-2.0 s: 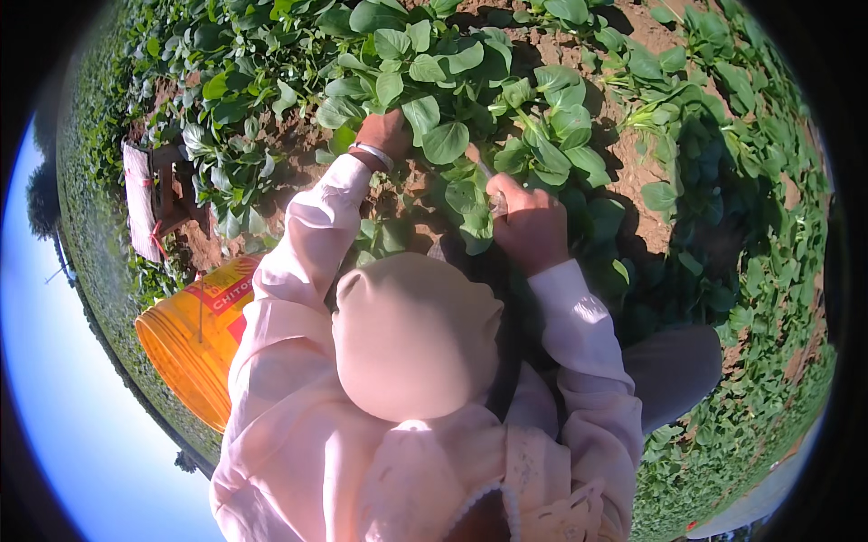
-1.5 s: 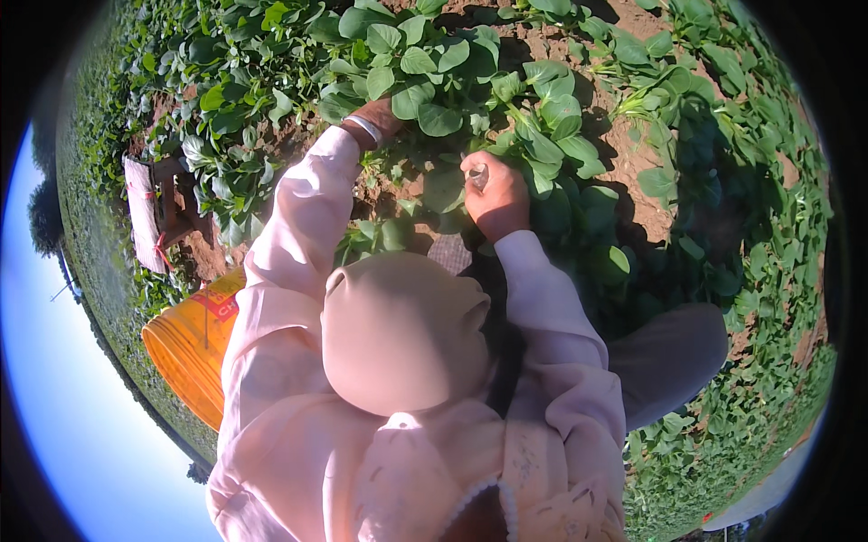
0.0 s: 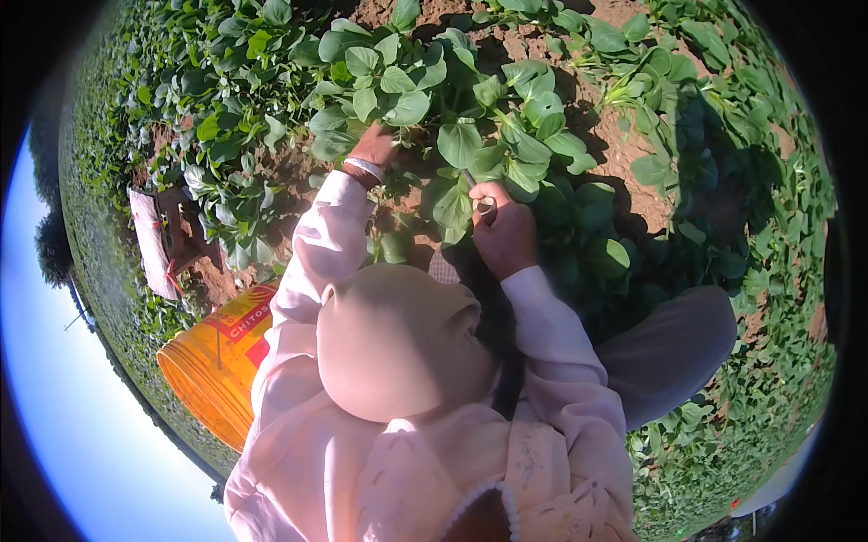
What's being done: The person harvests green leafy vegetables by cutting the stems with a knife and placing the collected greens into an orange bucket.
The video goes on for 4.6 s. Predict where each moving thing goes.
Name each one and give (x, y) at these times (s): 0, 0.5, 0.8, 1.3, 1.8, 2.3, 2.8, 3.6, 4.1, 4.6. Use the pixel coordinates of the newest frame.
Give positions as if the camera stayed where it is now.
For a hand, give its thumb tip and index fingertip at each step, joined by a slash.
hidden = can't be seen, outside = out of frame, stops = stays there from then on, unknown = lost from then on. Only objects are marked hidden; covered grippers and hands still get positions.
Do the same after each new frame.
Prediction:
small harvesting knife: (475, 187) (465, 195) (458, 198) (454, 204) (467, 192) (450, 175) (477, 188) (457, 149) (455, 143) (445, 130)
large bunch of thin-stemmed greens: (397, 135) (387, 137) (401, 127) (394, 131) (361, 137) (416, 127) (343, 154) (360, 108) (427, 102) hidden
left hand: (412, 130)/(410, 127) (392, 146)/(388, 136) (404, 156)/(399, 153) (396, 142)/(393, 134) (372, 124)/(376, 125) (428, 128)/(403, 108) (348, 138)/(357, 136) (363, 102)/(359, 95) (425, 120)/(420, 100) (398, 88)/(394, 91)
right hand: (476, 217)/(478, 199) (473, 219)/(474, 205) (461, 204)/(456, 191) (454, 211)/(449, 197) (463, 195)/(460, 182) (441, 182)/(449, 174) (467, 197)/(470, 185) (457, 180)/(461, 162) (458, 152)/(456, 139) (449, 143)/(446, 127)

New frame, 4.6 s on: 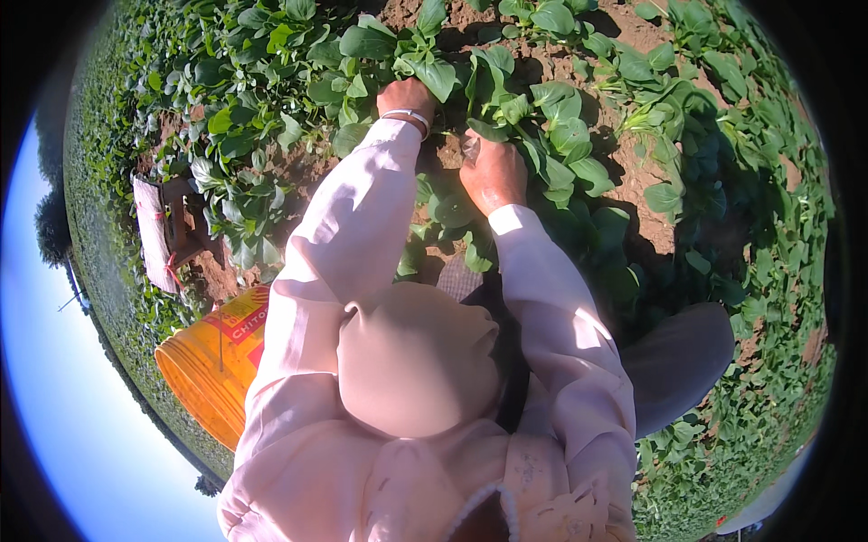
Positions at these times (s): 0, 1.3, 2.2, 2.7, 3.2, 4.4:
small harvesting knife: (469, 145) (527, 164) (473, 101) (493, 104) (514, 140) (481, 147)
large bunch of thin-stemmed greens: hidden (472, 68) (451, 52) (449, 55) (328, 21) (442, 103)
left hand: (422, 96)/(417, 99) (464, 73)/(467, 54) (429, 54)/(422, 44) (418, 63)/(431, 47) (368, 21)/(377, 23) (416, 118)/(428, 95)
right hand: (472, 158)/(470, 142) (513, 163)/(515, 156) (475, 113)/(477, 99) (497, 127)/(499, 113) (516, 161)/(517, 148) (481, 155)/(481, 143)

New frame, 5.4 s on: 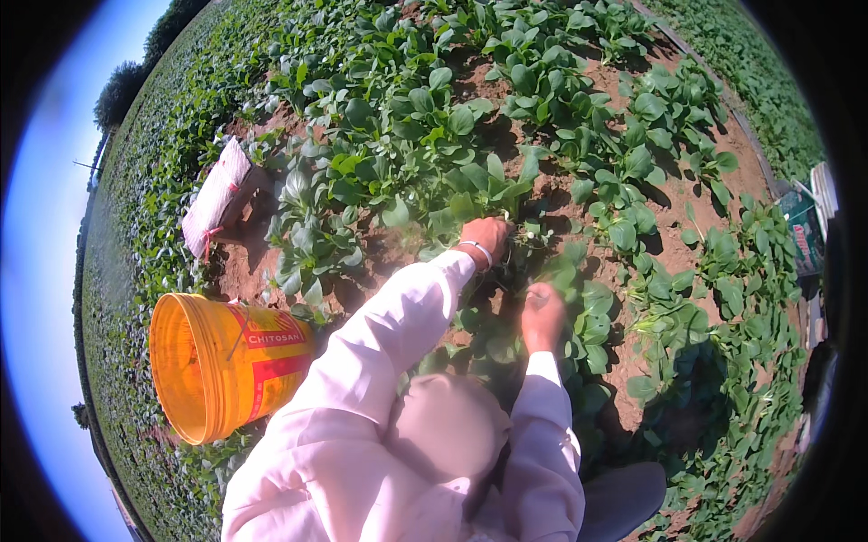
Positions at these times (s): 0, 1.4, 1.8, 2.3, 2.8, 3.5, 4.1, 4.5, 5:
small harvesting knife: (532, 294) (511, 270) (509, 256) (509, 273) (514, 266) (515, 295) (511, 279) stops
large bunch of thin-stemmed greens: (518, 233) (507, 221) (491, 214) (516, 220) (517, 222) (477, 221) (505, 237) (501, 233) (472, 211)
left hand: (498, 238)/(505, 228) (482, 219)/(489, 208) (469, 216)/(479, 201) (488, 214)/(501, 196) (487, 225)/(503, 209) (469, 217)/(471, 200) (489, 236)/(487, 235) (487, 228)/(480, 229) (464, 217)/(469, 206)
right hand: (531, 295)/(534, 287) (503, 285)/(510, 275) (502, 274)/(508, 264) (504, 287)/(512, 276) (509, 283)/(514, 274) (512, 325)/(520, 312) (510, 296)/(514, 284) (507, 290)/(510, 282) (512, 285)/(513, 281)

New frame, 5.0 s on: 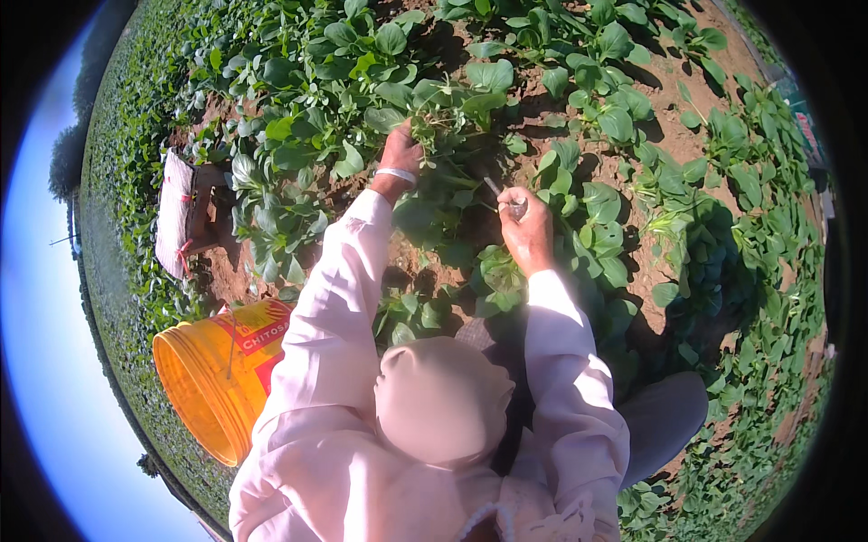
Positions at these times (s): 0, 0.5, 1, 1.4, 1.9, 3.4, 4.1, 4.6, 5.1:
small harvesting knife: (499, 194) (503, 213) (508, 185) (485, 199) (463, 192) (427, 177) (507, 211) (522, 212) (514, 240)
large bunch of thin-stemmed greens: (439, 133) (454, 147) (469, 212) (448, 217) (414, 191) (403, 136) (339, 178) (158, 391) hidden
left hand: (432, 141)/(435, 127) (442, 161)/(443, 142) (441, 250)/(454, 228) (434, 244)/(426, 207) (404, 200)/(403, 175) (376, 148)/(377, 137) (333, 209)/(333, 188) (188, 381)/(176, 366) (369, 221)/(365, 193)
right hand: (505, 206)/(505, 201) (512, 250)/(513, 237) (519, 210)/(519, 206) (499, 229)/(499, 220) (460, 198)/(462, 188) (434, 195)/(436, 187) (531, 239)/(531, 232) (543, 242)/(543, 237) (533, 274)/(534, 268)

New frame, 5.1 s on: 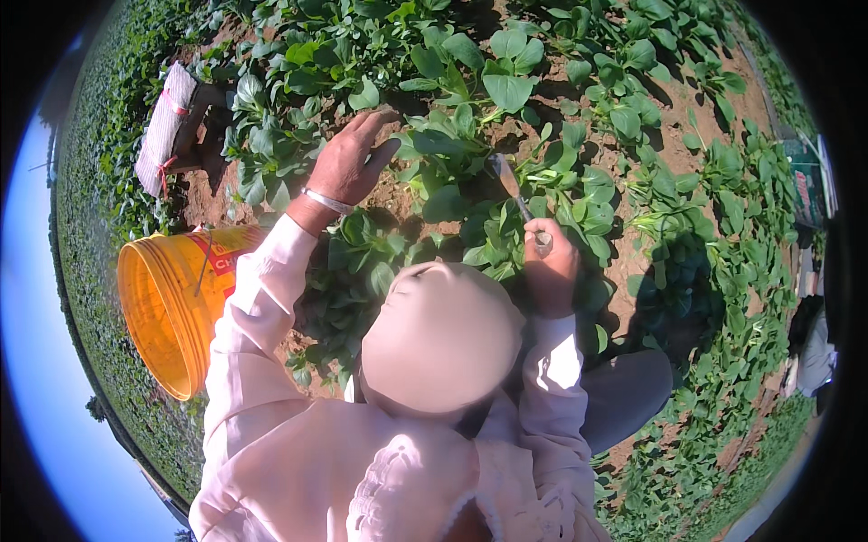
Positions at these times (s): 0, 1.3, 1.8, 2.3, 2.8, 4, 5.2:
small harvesting knife: (519, 201) (505, 197) (503, 209) (509, 211) (516, 211) (502, 177) (499, 150)
small bunch of green sprigs: hidden (464, 142) (464, 142) (458, 151) (457, 145) (463, 124) hidden
left hand: (390, 150)/(393, 124) (473, 189)/(469, 162) (462, 212)/(464, 195) (475, 178)/(466, 161) (471, 159)/(468, 157) (468, 140)/(464, 132) (442, 106)/(443, 106)
right hand: (531, 236)/(533, 230) (521, 223)/(521, 217) (520, 238)/(520, 231) (513, 231)/(514, 222) (525, 227)/(522, 222) (510, 208)/(511, 194) (506, 169)/(507, 165)

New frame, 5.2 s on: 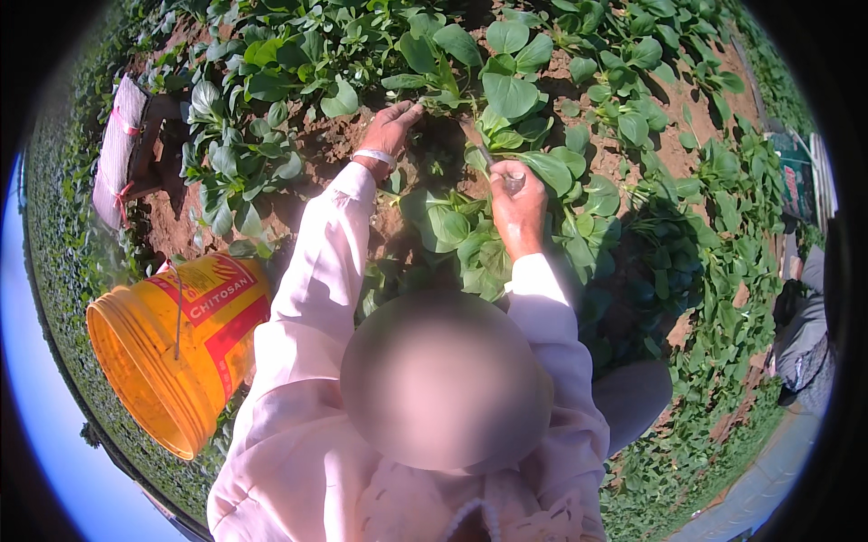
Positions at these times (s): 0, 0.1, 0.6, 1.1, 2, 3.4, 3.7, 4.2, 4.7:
small harvesting knife: (487, 156) (491, 163) (490, 218) (480, 215) (480, 221) (458, 115) (459, 98) (436, 92) (466, 110)
small bunch of green sprigs: hidden hidden (451, 164) (416, 147) (416, 158) (420, 70) (399, 72) (395, 69) (397, 49)
left hand: (418, 105)/(416, 103) (397, 100)/(406, 99) (437, 176)/(436, 157) (427, 158)/(422, 160) (422, 174)/(406, 164) (436, 77)/(416, 73) (401, 75)/(407, 79) (404, 87)/(404, 81) (398, 56)/(394, 53)
right hand: (496, 177)/(496, 173) (503, 187)/(503, 183) (508, 253)/(508, 241) (490, 234)/(490, 229) (494, 250)/(495, 241) (460, 137)/(463, 125) (460, 109)/(462, 106) (436, 110)/(438, 100) (474, 131)/(475, 128)

